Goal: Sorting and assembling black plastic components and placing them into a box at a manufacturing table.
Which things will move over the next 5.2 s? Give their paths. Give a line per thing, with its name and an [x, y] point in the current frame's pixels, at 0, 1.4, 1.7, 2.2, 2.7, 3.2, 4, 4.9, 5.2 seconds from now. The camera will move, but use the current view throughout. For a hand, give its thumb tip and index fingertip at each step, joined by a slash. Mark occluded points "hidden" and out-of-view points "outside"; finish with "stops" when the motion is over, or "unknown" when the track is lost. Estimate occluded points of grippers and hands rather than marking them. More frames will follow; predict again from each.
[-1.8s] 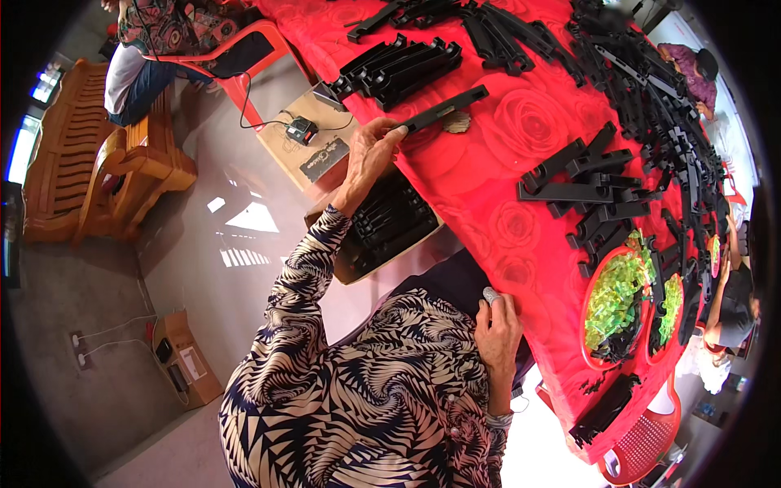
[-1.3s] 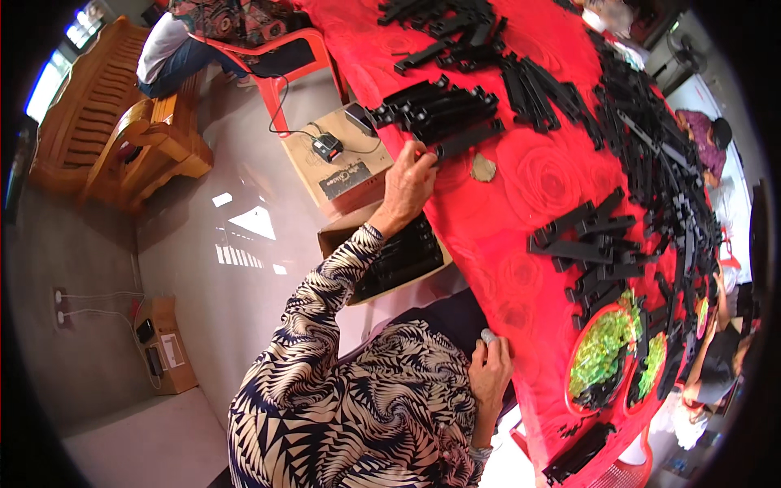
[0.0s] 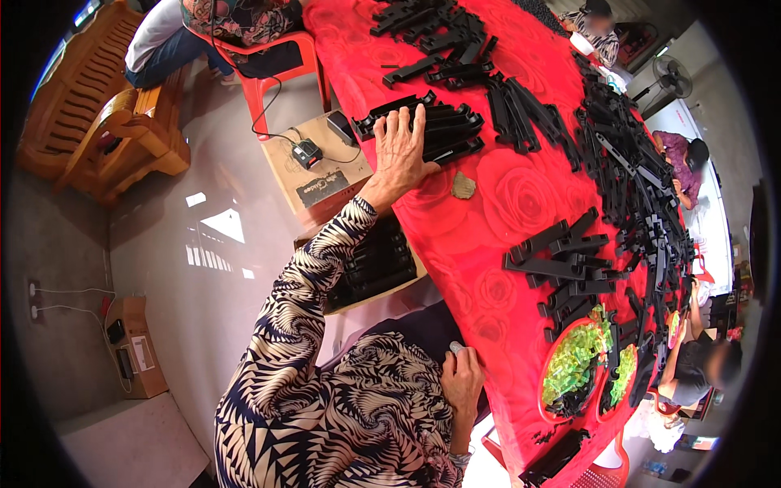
large bundle of black plastic brackets: [437, 131] [435, 135] [437, 135] [436, 146] [437, 133] [436, 128] [438, 150] [420, 147] [376, 172]
left hand: [435, 166]/[422, 106] [436, 182]/[431, 136] [437, 183]/[432, 138] [427, 185]/[418, 149] [440, 161]/[432, 106] [433, 152]/[431, 115] [430, 174]/[433, 127] [428, 168]/[418, 117] [372, 202]/[370, 144]

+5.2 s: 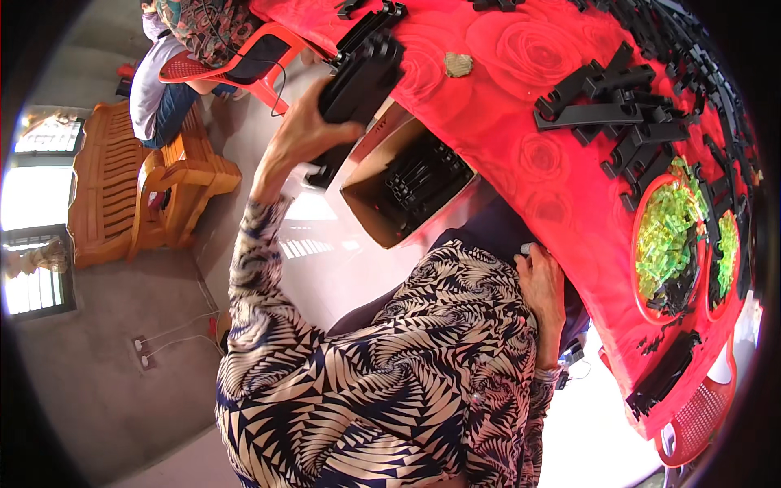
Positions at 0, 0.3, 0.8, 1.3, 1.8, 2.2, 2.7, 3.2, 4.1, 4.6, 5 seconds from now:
large bundle of black plastic brackets: [351, 100] [382, 193] [423, 179] stops
small brown scrap: [459, 65] [459, 65] [459, 65] [459, 65] [441, 69] hidden hidden hidden hidden hidden hidden
long black plastic bracket: [358, 32] [358, 32] [358, 32] [358, 32] [358, 32] [358, 32] [358, 32] [361, 24] [379, 41] [452, 72] [506, 103]
long black plastic bracket: [371, 32] [371, 32] [371, 32] [371, 32] [371, 32] [371, 32] [371, 32] [374, 28] [392, 47] [469, 90] [522, 126]
left hand: [360, 129]/[338, 79] [378, 218]/[371, 178] [438, 198]/[431, 160] [462, 123]/[450, 116] [460, 79]/[454, 70] [368, 114]/[365, 110] [351, 112]/[342, 103] [368, 45]/[340, 36] [396, 79]/[361, 51] [460, 121]/[429, 75] [507, 154]/[482, 100]

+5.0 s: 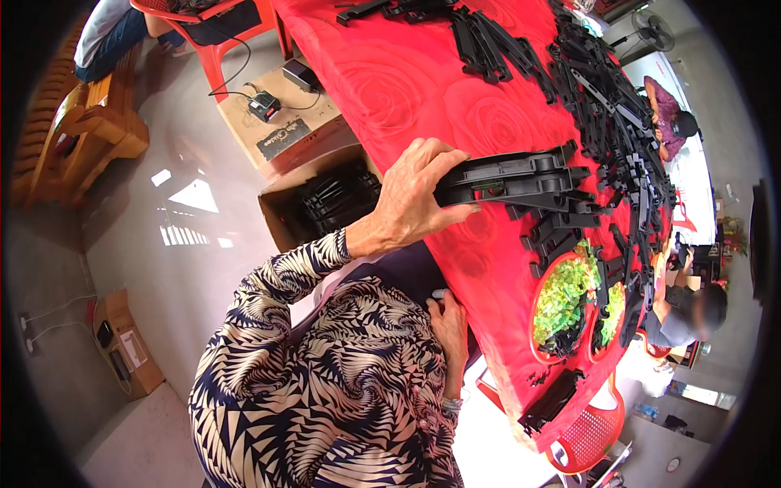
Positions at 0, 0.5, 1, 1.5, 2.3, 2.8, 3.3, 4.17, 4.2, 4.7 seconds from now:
long black plastic bracket: [491, 168] [505, 228] [505, 252] [496, 256] [486, 256] [482, 252] [490, 283] [484, 267] [482, 261] [400, 99]
long black plastic bracket: [495, 190] [510, 247] [511, 268] [499, 275] [498, 281] [499, 262] [495, 295] [502, 273] stops
left hand: [464, 207]/[464, 156] [482, 265]/[487, 220] [485, 286]/[494, 242] [478, 272]/[490, 253] [466, 279]/[484, 253] [462, 260]/[472, 247] [474, 291]/[483, 275] [478, 293]/[482, 258] [477, 287]/[480, 249] [386, 125]/[389, 107]
right hand: [432, 301]/[438, 295] [506, 301]/[520, 285] [515, 269]/[527, 257] [519, 269]/[514, 260] [515, 268]/[513, 270] [483, 278]/[522, 261] [468, 295]/[509, 281] [477, 307]/[516, 282] [480, 310]/[520, 284] [483, 303]/[503, 290]

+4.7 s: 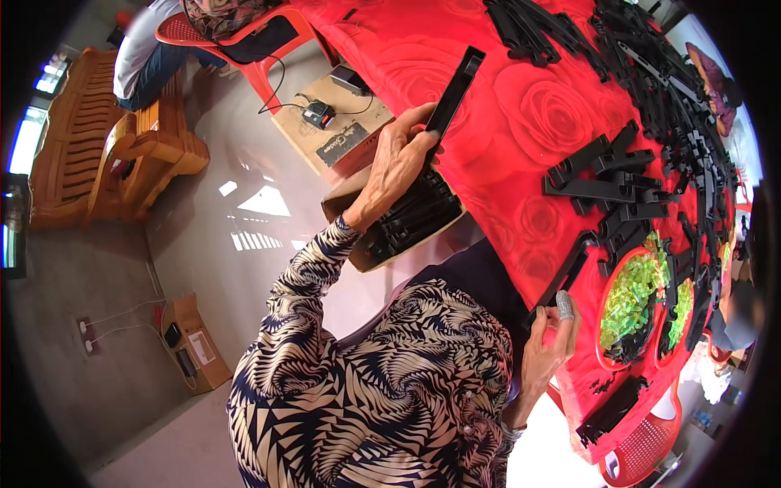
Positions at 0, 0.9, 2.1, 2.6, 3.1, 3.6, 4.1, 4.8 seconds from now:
long black plastic bracket: [448, 105] [526, 229] [547, 235] [531, 220] [477, 154] [414, 55] hidden hidden
left hand: [436, 133]/[439, 114] [488, 249]/[499, 230] [504, 256]/[511, 231] [502, 238]/[510, 230] [439, 172]/[447, 155] [430, 69]/[401, 61] [406, 44]/[395, 35] [420, 230]/[414, 214]
right hand: [543, 309]/[564, 296] [509, 296]/[519, 294] [537, 288]/[548, 260] [558, 296]/[568, 282] [552, 309]/[559, 296] [542, 315]/[546, 303] [535, 307]/[538, 303] [520, 301]/[521, 294]

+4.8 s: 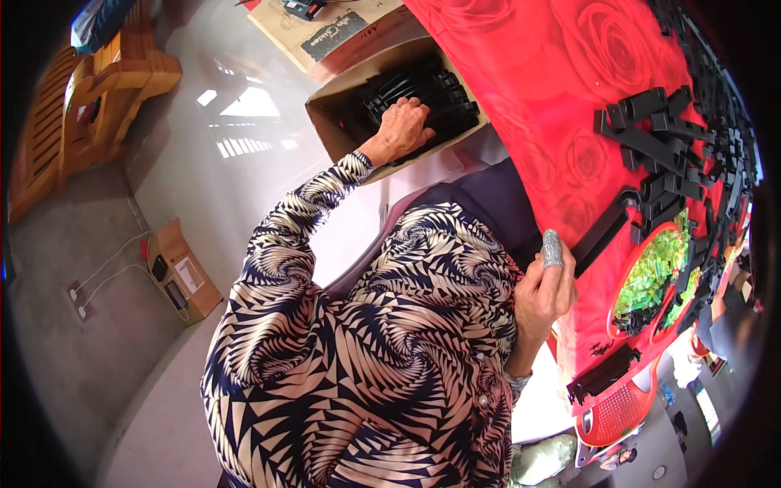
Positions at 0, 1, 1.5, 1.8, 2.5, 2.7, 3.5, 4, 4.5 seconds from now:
long black plastic bracket: [417, 105] [436, 191] [382, 95] outside hidden hidden hidden hidden hidden
small bundle of black plastic brackets: hidden hidden hidden hidden hidden [410, 98] [399, 113] [524, 165] [580, 200]
left hand: [429, 136]/[423, 116] [449, 209]/[435, 181] [394, 110]/[376, 81] outside [399, 74]/[398, 71] [408, 116]/[397, 99] [375, 138]/[372, 119] [465, 186]/[477, 148] [533, 212]/[554, 175]
right hand: [551, 251]/[554, 244] [478, 204]/[488, 184] [501, 204]/[514, 205] [505, 223]/[515, 201] [510, 219]/[518, 208] [504, 220]/[509, 210] [497, 224]/[500, 210] [537, 246]/[567, 211] [564, 228]/[606, 223]

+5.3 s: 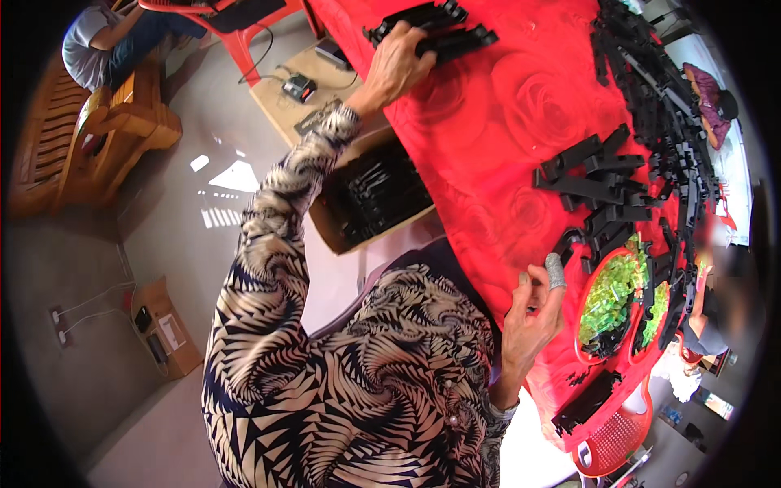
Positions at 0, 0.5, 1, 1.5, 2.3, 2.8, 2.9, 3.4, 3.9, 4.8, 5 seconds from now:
small bundle of black plastic brackets: hidden hidden [399, 197] [401, 195] [382, 183] [436, 153] [496, 177] [546, 258] [546, 265] [543, 255] [547, 249]
left hand: [430, 53]/[424, 35] [423, 27]/[406, 9] [382, 217]/[368, 198] [383, 217]/[371, 198] [357, 195]/[356, 181] [373, 193]/[374, 157] [430, 204]/[440, 169] [495, 263]/[516, 237] [500, 264]/[517, 241] [502, 269]/[529, 238] [503, 266]/[529, 235]
right hand: [526, 278]/[550, 258] [523, 272]/[542, 258] [507, 271]/[520, 255] [497, 270]/[507, 259] [492, 265]/[501, 259] [503, 275]/[514, 257] [524, 283]/[548, 257] [560, 280]/[576, 272] [570, 283]/[572, 283] [538, 269]/[568, 263] [540, 265]/[573, 259]

